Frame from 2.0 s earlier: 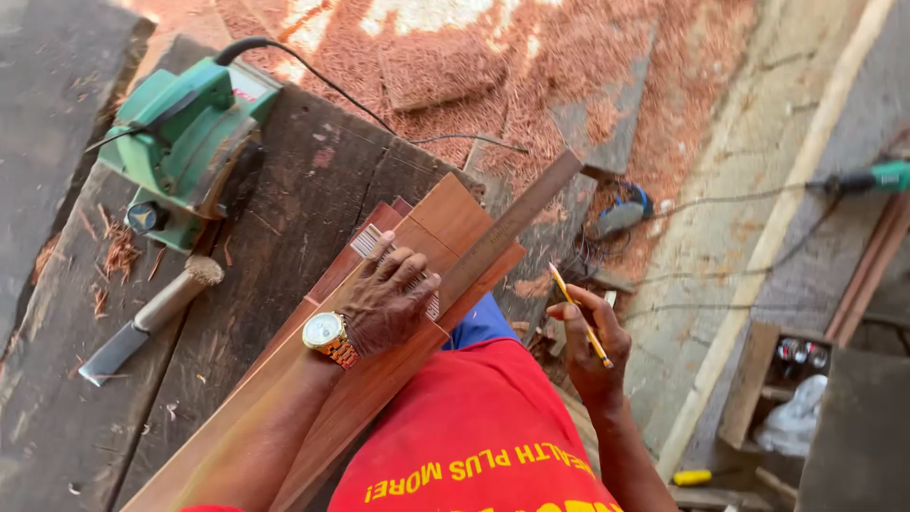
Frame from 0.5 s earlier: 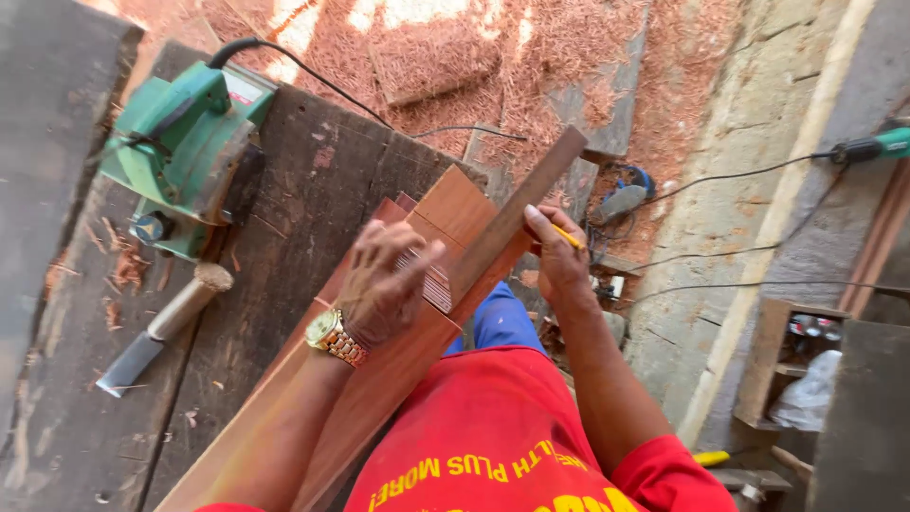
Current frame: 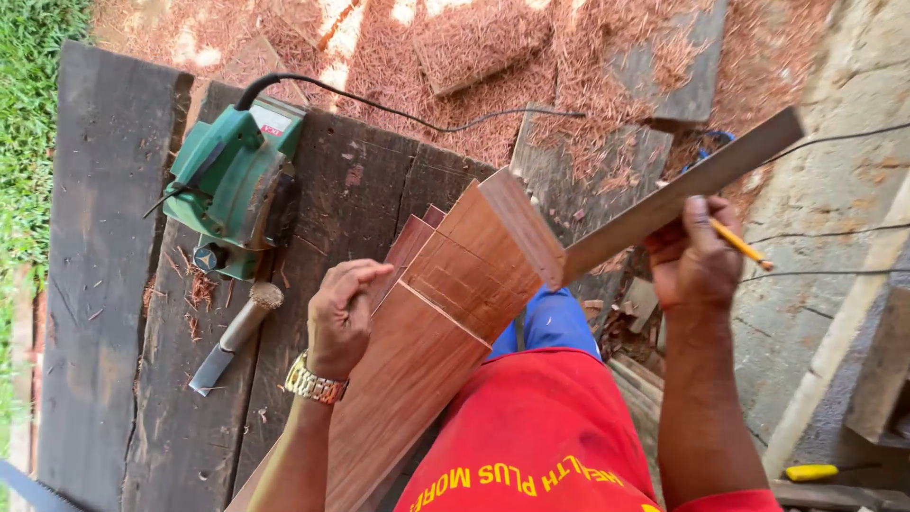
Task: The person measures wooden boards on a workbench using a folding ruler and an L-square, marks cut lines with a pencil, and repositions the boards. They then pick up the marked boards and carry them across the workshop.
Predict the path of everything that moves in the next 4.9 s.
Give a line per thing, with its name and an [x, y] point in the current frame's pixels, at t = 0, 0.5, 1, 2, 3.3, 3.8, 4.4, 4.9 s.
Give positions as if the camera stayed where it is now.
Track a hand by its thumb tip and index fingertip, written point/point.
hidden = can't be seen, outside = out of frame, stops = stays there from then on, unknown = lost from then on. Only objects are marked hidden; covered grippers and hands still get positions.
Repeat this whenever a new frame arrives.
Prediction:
metal L-square: [626, 228] [646, 216] [626, 210] [220, 498] outside stops
yellow pencil: [732, 239] [735, 225] [711, 211] [230, 408] outside outside outside [383, 435]
claw hammer: hidden hidden hidden outside outside outside outside [471, 346]
left hand: [364, 285]/[384, 268] [426, 313]/[448, 293] [413, 287]/[405, 247] [306, 493]/[267, 504] outside outside outside outside
right hand: [694, 200]/[698, 201] [712, 194]/[711, 192] [686, 184]/[683, 181] [267, 405]/[233, 416] outside outside outside [406, 449]/[410, 432]

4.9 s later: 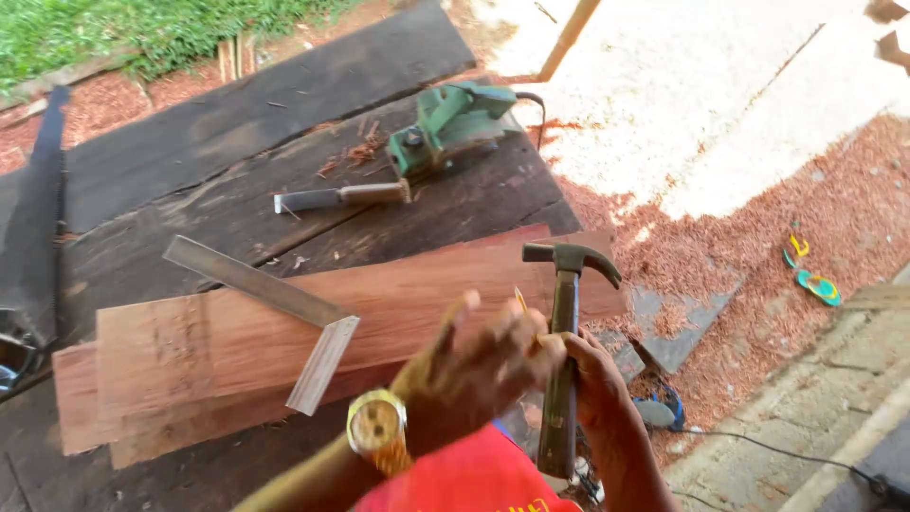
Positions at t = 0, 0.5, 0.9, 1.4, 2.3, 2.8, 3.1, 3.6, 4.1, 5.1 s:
yellow pencil: [528, 316] [543, 256] [493, 172] [471, 180] stops
claw hammer: [564, 334] [640, 339] [721, 350] [723, 312] [697, 308] [706, 312] [711, 314] [697, 311] [680, 296] [636, 277]
wooden-handled chisel: [346, 196] [346, 196] [346, 196] [366, 186] [487, 205] [646, 243] [648, 222] [629, 246] [624, 252] hidden
left hand: [529, 375]/[552, 346] [507, 257]/[506, 259] [478, 184]/[471, 180] [423, 181]/[420, 168] [547, 217]/[544, 187] [638, 267]/[655, 222] [673, 246]/[661, 210] [646, 260]/[639, 245] [641, 268]/[638, 252] [625, 283]/[633, 255]
right hand: [544, 330]/[537, 330] [642, 339]/[619, 326] [728, 320]/[717, 316] [732, 303]/[729, 290] [699, 317]/[712, 308] [708, 330]/[724, 312] [713, 333]/[725, 309] [701, 335]/[713, 310] [694, 328]/[711, 302] [715, 311]/[713, 241]

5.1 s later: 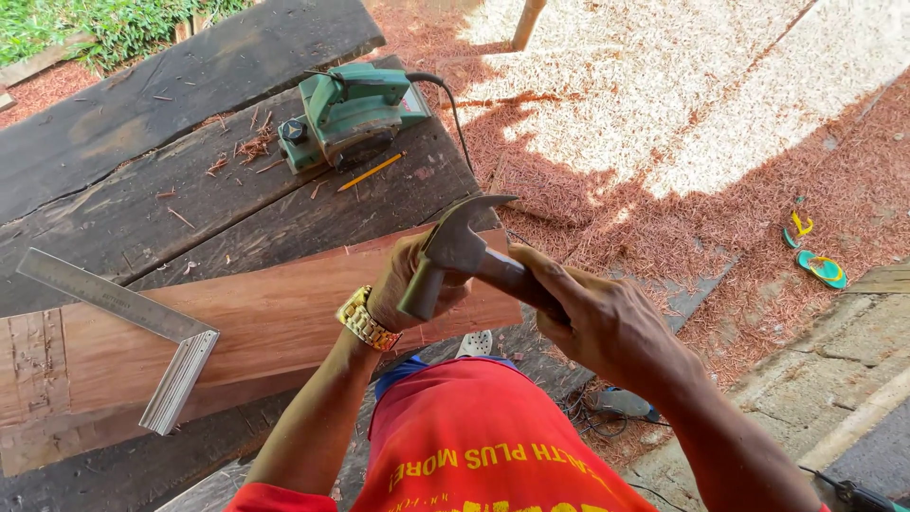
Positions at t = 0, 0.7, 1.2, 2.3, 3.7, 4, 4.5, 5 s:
claw hammer: [505, 273] [525, 287] [481, 297] [544, 276] [511, 295] [502, 313] [491, 321] [535, 286]
wooden-handled chisel: hidden [423, 268] [408, 267] [377, 234] [427, 277] [418, 283] [412, 288] [390, 258]
left hand: [467, 285]/[473, 255] [462, 295]/[464, 256] [458, 296]/[455, 270] [406, 215]/[389, 212] [467, 309]/[472, 257] [460, 315]/[451, 256] [454, 321]/[450, 289] [386, 237]/[397, 231]
right hand: [539, 318]/[522, 241] [535, 325]/[537, 248] [522, 336]/[512, 258] [552, 315]/[569, 253] [541, 336]/[533, 264] [539, 352]/[530, 274] [528, 349]/[517, 280] [549, 324]/[560, 263]

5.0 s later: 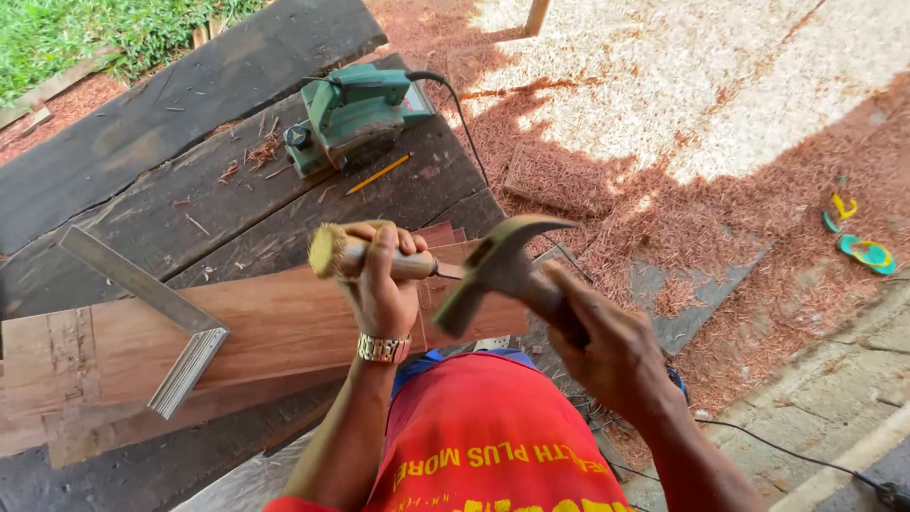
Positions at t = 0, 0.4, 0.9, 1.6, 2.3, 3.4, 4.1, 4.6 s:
metal L-square: [162, 299] [162, 299] [162, 299] [96, 203] [176, 136] [172, 136] [202, 140] [223, 185]
yellow pencil: [380, 174] [380, 174] [380, 174] [380, 174] [380, 174] [510, 148] [484, 310] [409, 224]
claw hammer: [533, 289] [629, 309] [584, 267] [368, 184] [296, 210] [290, 222] stops
wooden-handled chisel: [387, 262] [404, 327] [333, 372] [118, 337] [152, 217] [127, 207] stops
left hand: [383, 242]/[394, 235] [467, 310]/[465, 270] [362, 345]/[331, 323] [161, 289]/[139, 269] [190, 193]/[186, 178] [191, 213]/[183, 196] [196, 248]/[192, 215] [168, 282]/[180, 247]
right hand: [546, 328]/[554, 266] [595, 329]/[609, 312] [566, 309]/[585, 302] [370, 218]/[371, 187] [299, 218]/[293, 194] [510, 156]/[511, 145] [469, 307]/[463, 310] [407, 243]/[413, 221]

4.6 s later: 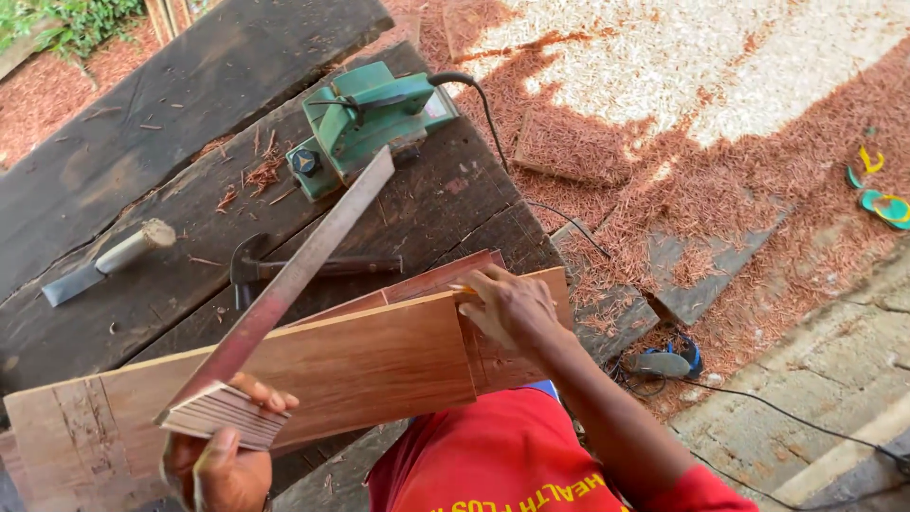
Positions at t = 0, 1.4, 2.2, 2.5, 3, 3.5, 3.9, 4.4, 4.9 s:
metal L-square: [270, 306] [395, 289] [579, 383] [572, 360] [582, 355] [575, 352] stops
yellow pencil: [464, 289] [669, 331] [644, 374] [626, 366] [621, 364] [606, 368] stops
left hand: [228, 431]/[228, 375] [348, 386]/[348, 338] [504, 360]/[539, 373] [483, 345]/[521, 343] [492, 356]/[508, 347] [491, 351]/[505, 344] stops
right hand: [464, 310]/[468, 284] [642, 318]/[659, 309] [650, 339]/[653, 356] [637, 332]/[639, 348] [630, 331]/[625, 340] [604, 340]/[606, 342] stops

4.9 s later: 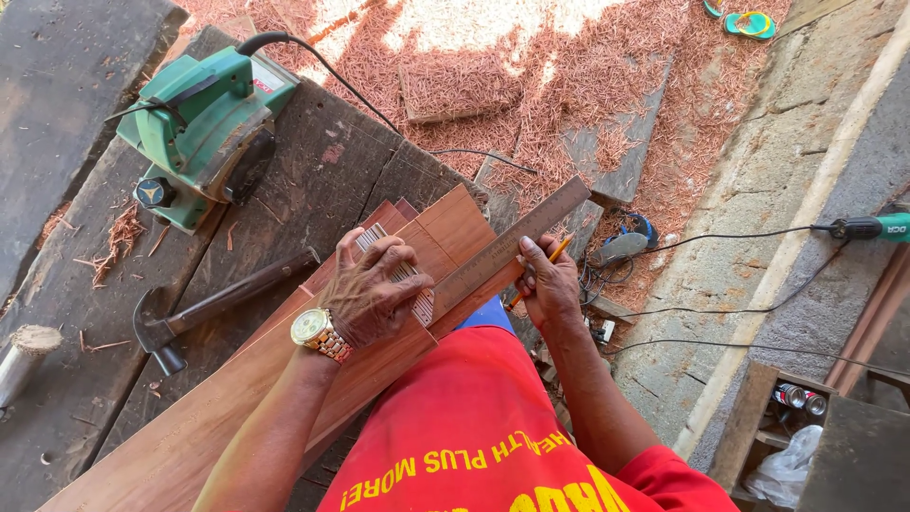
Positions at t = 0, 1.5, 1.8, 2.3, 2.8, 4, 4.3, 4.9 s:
yellow pencil: [540, 272] [542, 271] [543, 272] [549, 272] [580, 299] [516, 313] [516, 310] [535, 290]
right hand: [526, 243]/[534, 246] [529, 242]/[536, 245] [529, 242]/[535, 245] [545, 240]/[542, 242] [589, 281]/[603, 259] [493, 307]/[492, 298] [490, 305]/[491, 298] [509, 284]/[511, 283]

